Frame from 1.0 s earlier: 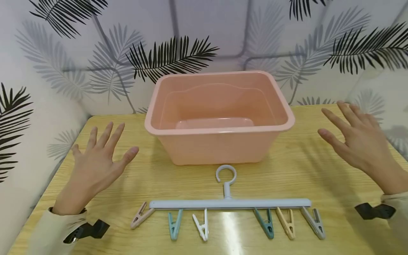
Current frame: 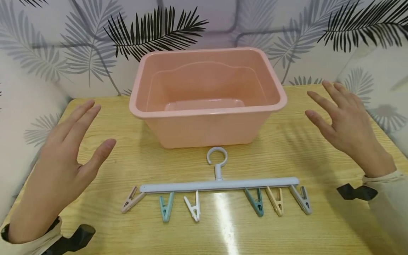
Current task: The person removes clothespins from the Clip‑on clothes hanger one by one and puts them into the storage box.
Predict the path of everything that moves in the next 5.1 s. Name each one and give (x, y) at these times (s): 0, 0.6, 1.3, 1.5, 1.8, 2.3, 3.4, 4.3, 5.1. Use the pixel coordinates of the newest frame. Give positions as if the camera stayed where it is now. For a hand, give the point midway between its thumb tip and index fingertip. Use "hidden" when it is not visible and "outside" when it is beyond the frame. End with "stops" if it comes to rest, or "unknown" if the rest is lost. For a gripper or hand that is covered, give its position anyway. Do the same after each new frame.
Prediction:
light blue clip hanger: (219, 185) (219, 185) (219, 185) (219, 185) (218, 186) (219, 187) (216, 184) (213, 157) (209, 106)
beige clothespin: (277, 203) (277, 203) (277, 203) (277, 203) (277, 205) (278, 205) (275, 201) (263, 166) (270, 118)
dark teal clothespin: (256, 203) (256, 203) (256, 203) (256, 203) (256, 204) (257, 205) (253, 200) (239, 167) (243, 121)
left hand: (115, 124) (139, 149) (153, 171) (162, 178) (171, 184) (175, 186) (167, 187) (161, 159) (153, 119)
right hand: (301, 104) (291, 116) (270, 149) (255, 170) (253, 181) (253, 183) (255, 180) (261, 153) (279, 98)

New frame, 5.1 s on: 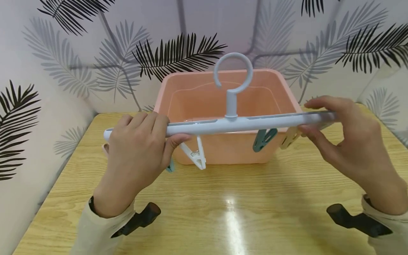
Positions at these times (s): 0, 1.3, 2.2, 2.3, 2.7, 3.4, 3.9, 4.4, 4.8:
light blue clip hanger: (231, 124) (221, 111) (219, 114) (219, 115) (223, 115) (218, 115) (211, 113) (214, 120) (216, 123)
gray clothespin: hidden (344, 118) (354, 121) (353, 122) (365, 123) (350, 124) (346, 124) (356, 120) (349, 114)
beige clothespin: (291, 137) (281, 127) (282, 132) (281, 132) (287, 133) (283, 133) (273, 129) (273, 141) (275, 143)
dark teal clothespin: (263, 140) (251, 130) (253, 133) (251, 135) (255, 135) (252, 132) (242, 130) (245, 138) (247, 140)
left hand: (177, 135) (169, 118) (170, 129) (170, 129) (173, 131) (170, 129) (165, 127) (166, 132) (167, 134)
right hand: (300, 118) (320, 119) (333, 118) (334, 120) (347, 117) (331, 122) (326, 121) (337, 117) (332, 114)

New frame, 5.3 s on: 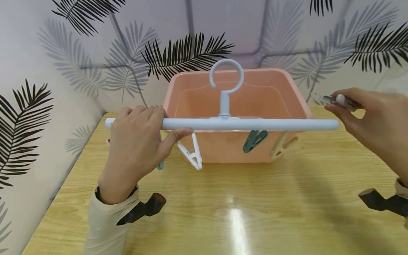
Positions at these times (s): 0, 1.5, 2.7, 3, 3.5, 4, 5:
gray clothespin: (337, 102) (288, 80) (267, 75) (265, 75) hidden hidden hidden
right hand: (323, 103) (277, 90) (261, 84) (260, 84) (261, 82) (264, 84) (276, 90)

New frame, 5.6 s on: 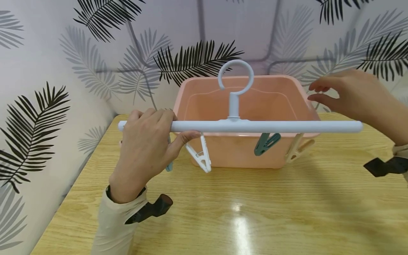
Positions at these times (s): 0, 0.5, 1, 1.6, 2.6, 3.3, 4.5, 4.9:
light blue clip hanger: (235, 126) (240, 126) (238, 124) (239, 124) (236, 122) (239, 121) (233, 116) (235, 117)
beige clothespin: (297, 149) (302, 149) (300, 146) (301, 148) (315, 144) (329, 140) (326, 139) (332, 142)
dark teal clothespin: (265, 144) (270, 144) (268, 141) (270, 141) (267, 140) (272, 140) (264, 131) (267, 133)
left hand: (184, 135) (192, 132) stops
right hand: (304, 99) (327, 118) unknown

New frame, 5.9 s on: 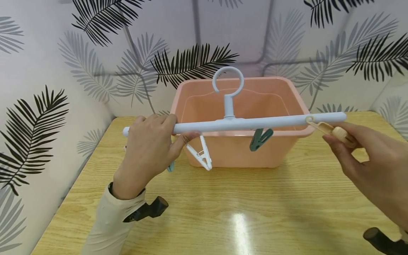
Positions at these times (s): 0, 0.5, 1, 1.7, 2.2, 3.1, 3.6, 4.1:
light blue clip hanger: (229, 124) (231, 126) (231, 128) (231, 131) (232, 132) (230, 134) (229, 134) (233, 134)
beige clothespin: (337, 132) (342, 125) (350, 118) (347, 101) (338, 93) (318, 75) (302, 70) hidden
dark teal clothespin: (259, 140) (259, 142) (259, 144) (259, 147) (258, 149) (257, 150) (256, 149) (260, 150)
right hand: (323, 133) (327, 125) (334, 116) (330, 103) (326, 97) (310, 87) (297, 83) (277, 89)

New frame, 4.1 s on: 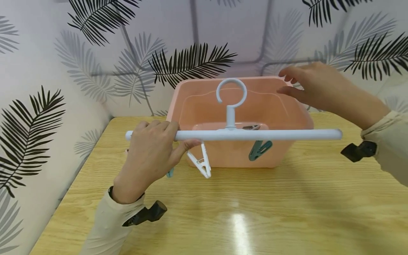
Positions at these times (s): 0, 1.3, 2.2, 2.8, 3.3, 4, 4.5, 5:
dark teal clothespin: (258, 150) (263, 150) (263, 147) (263, 146) (266, 149) (266, 155) (279, 148) (283, 149)
right hand: (275, 88) (304, 99) (303, 125) (290, 155) (266, 159) (260, 157) (267, 154) (274, 155)

